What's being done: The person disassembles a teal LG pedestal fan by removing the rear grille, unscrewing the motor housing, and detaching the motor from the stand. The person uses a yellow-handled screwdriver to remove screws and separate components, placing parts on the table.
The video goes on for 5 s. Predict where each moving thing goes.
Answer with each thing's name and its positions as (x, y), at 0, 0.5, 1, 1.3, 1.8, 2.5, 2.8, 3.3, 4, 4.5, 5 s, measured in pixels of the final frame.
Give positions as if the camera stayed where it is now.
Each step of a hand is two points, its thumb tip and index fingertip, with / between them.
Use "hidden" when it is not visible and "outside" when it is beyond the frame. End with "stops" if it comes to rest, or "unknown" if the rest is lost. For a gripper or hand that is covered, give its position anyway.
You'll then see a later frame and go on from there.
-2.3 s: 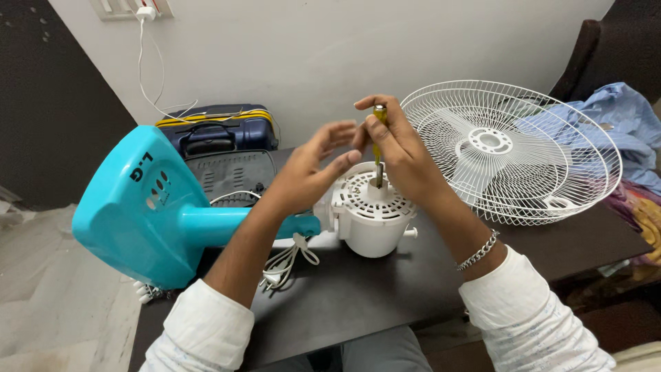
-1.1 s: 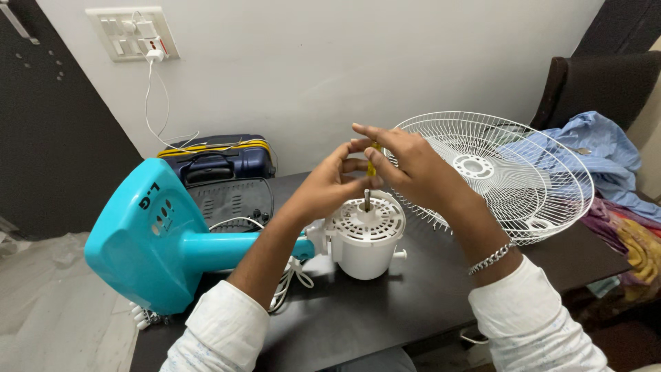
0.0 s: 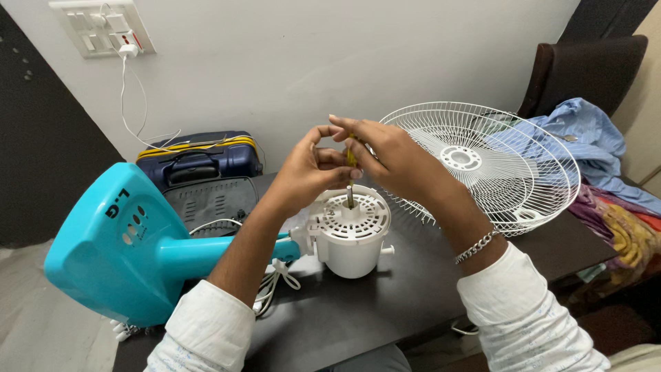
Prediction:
yellow-handled screwdriver: (351, 159) (342, 168) (352, 164) (354, 161) (351, 162) (356, 163) (353, 165) (352, 163) (354, 161) (370, 143) (411, 199)
left hand: (351, 170)/(344, 137) (354, 180)/(351, 157) (365, 177)/(358, 162) (353, 164)/(361, 155) (360, 166)/(354, 142) (352, 170)/(359, 146) (352, 175)/(351, 152) (347, 177)/(346, 154) (356, 182)/(347, 165) (348, 171)/(355, 153) (346, 240)/(311, 202)
right hand: (349, 144)/(331, 115) (335, 159)/(324, 132) (343, 152)/(335, 125) (352, 144)/(340, 124) (348, 147)/(336, 117) (345, 151)/(342, 129) (344, 154)/(334, 116) (339, 153)/(334, 113) (347, 153)/(349, 106) (372, 124)/(363, 105) (381, 221)/(390, 186)

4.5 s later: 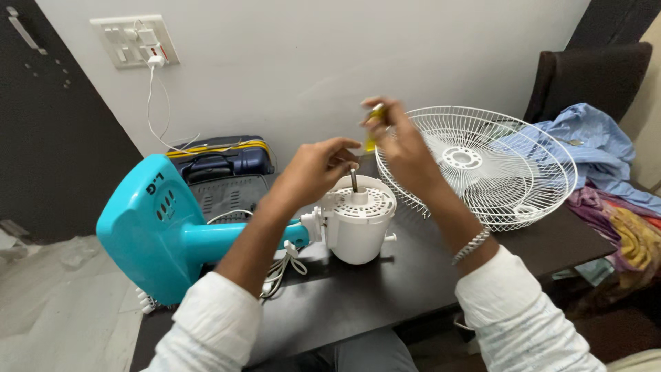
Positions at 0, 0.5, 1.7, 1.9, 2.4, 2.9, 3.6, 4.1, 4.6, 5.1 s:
yellow-handled screwdriver: (372, 136) (410, 191) (409, 215) (412, 210) (412, 189) (420, 180) (533, 246) (521, 278) (503, 266) (501, 262)
white perforated motor cover: (360, 203) (359, 202) (364, 200) (364, 197) (362, 183) (364, 166) (470, 226) (464, 261) (456, 255) (459, 247)
left hand: (352, 163)/(359, 146) (349, 223)/(318, 191) (390, 220)/(332, 189) (387, 217)/(331, 184) (391, 208)/(330, 173) (390, 205)/(330, 148) (420, 240)/(395, 208) (427, 261)/(423, 256) (435, 269)/(424, 250) (436, 265)/(412, 234)
right hand: (373, 119)/(366, 103) (382, 209)/(391, 179) (366, 243)/(399, 194) (374, 232)/(395, 185) (391, 189)/(389, 168) (404, 178)/(399, 152) (503, 228)/(492, 207) (493, 268)/(484, 251) (475, 270)/(472, 256) (471, 278)/(490, 248)

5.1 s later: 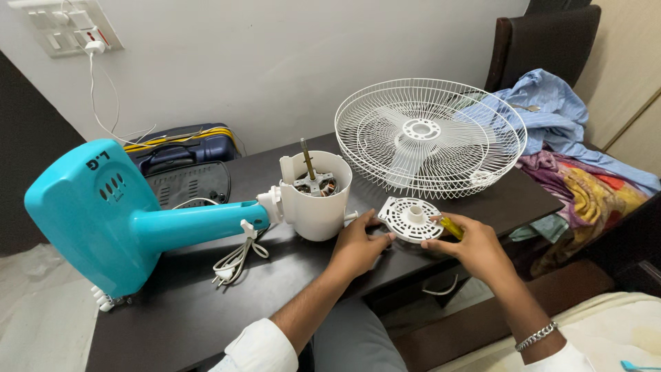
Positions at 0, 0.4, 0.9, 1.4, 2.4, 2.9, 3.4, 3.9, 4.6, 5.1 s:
yellow-handled screwdriver: (453, 229) (469, 242) (512, 259) (516, 260) (524, 261) (492, 251) (471, 245) (454, 246) (443, 246) (442, 247)
white perforated motor cover: (413, 218) (426, 229) (461, 242) (465, 243) (473, 243) (446, 236) (427, 231) (413, 234) (406, 232) (405, 234)
left hand: (392, 237)/(371, 210) (383, 234)/(372, 205) (402, 207)/(379, 185) (406, 202)/(402, 197) (412, 210)/(407, 207) (375, 233)/(379, 229) (371, 251)/(364, 249) (396, 236)/(396, 227) (396, 245)/(398, 236) (396, 246)/(398, 242)
right hand: (425, 246)/(444, 217) (438, 260)/(456, 227) (474, 277)/(492, 240) (478, 280)/(492, 240) (484, 277)/(503, 247) (456, 270)/(473, 239) (439, 265)/(454, 233) (423, 266)/(438, 233) (413, 267)/(431, 234) (412, 269)/(427, 236)

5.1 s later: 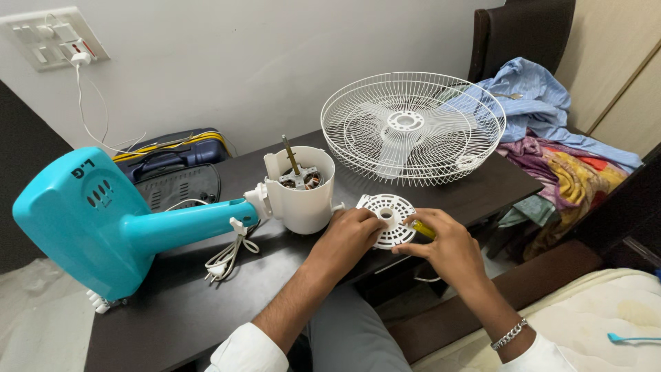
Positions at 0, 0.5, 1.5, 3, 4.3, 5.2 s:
yellow-handled screwdriver: (424, 229) (433, 224) (447, 115) (346, 175) (342, 228) (343, 217)
white perforated motor cover: (387, 219) (393, 211) (420, 118) (421, 127) stops
teal fan stand with white motor housing: (180, 225) (180, 225) (180, 225) (176, 220) (184, 187) (175, 220)
left hand: (380, 231)/(382, 227) (370, 224)/(381, 204) (372, 262)/(379, 252) (219, 232)/(216, 182) (211, 212)/(227, 182) (214, 237)/(222, 208)
right hand: (397, 253)/(410, 221) (403, 245)/(419, 213) (421, 140)/(446, 111) (317, 214)/(342, 155) (321, 237)/(335, 225) (328, 220)/(334, 214)

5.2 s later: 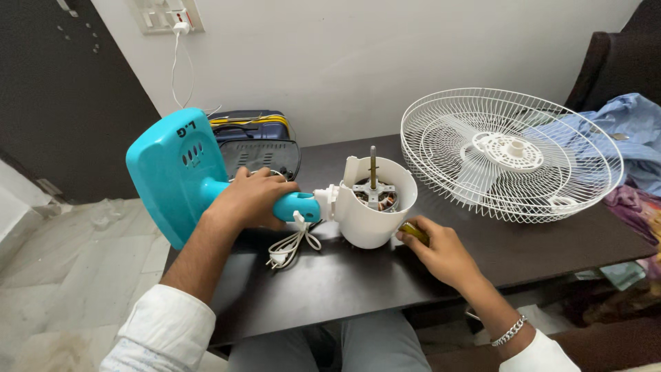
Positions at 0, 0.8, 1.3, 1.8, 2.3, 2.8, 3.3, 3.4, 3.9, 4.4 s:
yellow-handled screwdriver: (415, 232) (452, 212) (453, 216) (455, 214) (453, 212) (453, 212) (449, 220) (454, 226) (449, 239) (441, 236)
teal fan stand with white motor housing: (246, 199) (284, 221) (283, 227) (286, 226) (285, 224) (285, 223) (274, 213) (275, 216) (276, 227) (264, 226)
left hand: (282, 226)/(294, 198) (264, 285)/(267, 254) (209, 191)/(214, 175) (197, 202)/(198, 193) (180, 212)/(188, 203) (169, 205)/(180, 175) (307, 256)/(301, 243) (357, 253)/(346, 211) (397, 253)/(370, 178) (391, 251)/(361, 188)
right hand: (400, 233)/(405, 227) (438, 214)/(437, 203) (438, 217)/(431, 210) (440, 216)/(433, 209) (439, 215)/(433, 208) (437, 215)/(432, 212) (438, 225)/(430, 224) (439, 231)/(431, 227) (432, 238)/(429, 254) (427, 246)/(423, 244)

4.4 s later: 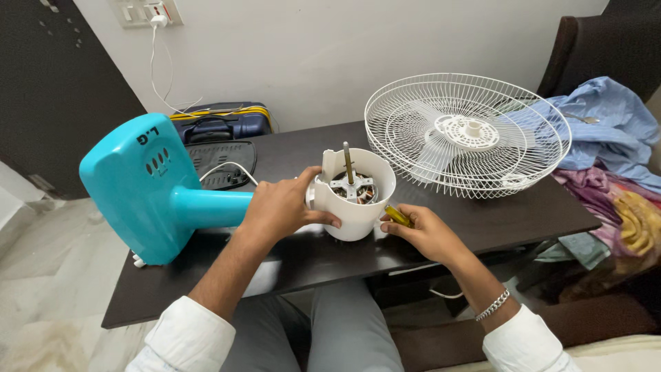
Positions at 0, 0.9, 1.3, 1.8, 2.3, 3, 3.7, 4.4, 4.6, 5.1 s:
right hand: (385, 227)/(383, 225) (388, 236)/(392, 226) (388, 237)/(392, 219) (387, 225)/(393, 229) (386, 233)/(388, 220) (386, 229)/(389, 218) (385, 231)/(386, 213) (389, 231)/(389, 219) (390, 221)/(389, 224) (388, 220)/(396, 232)

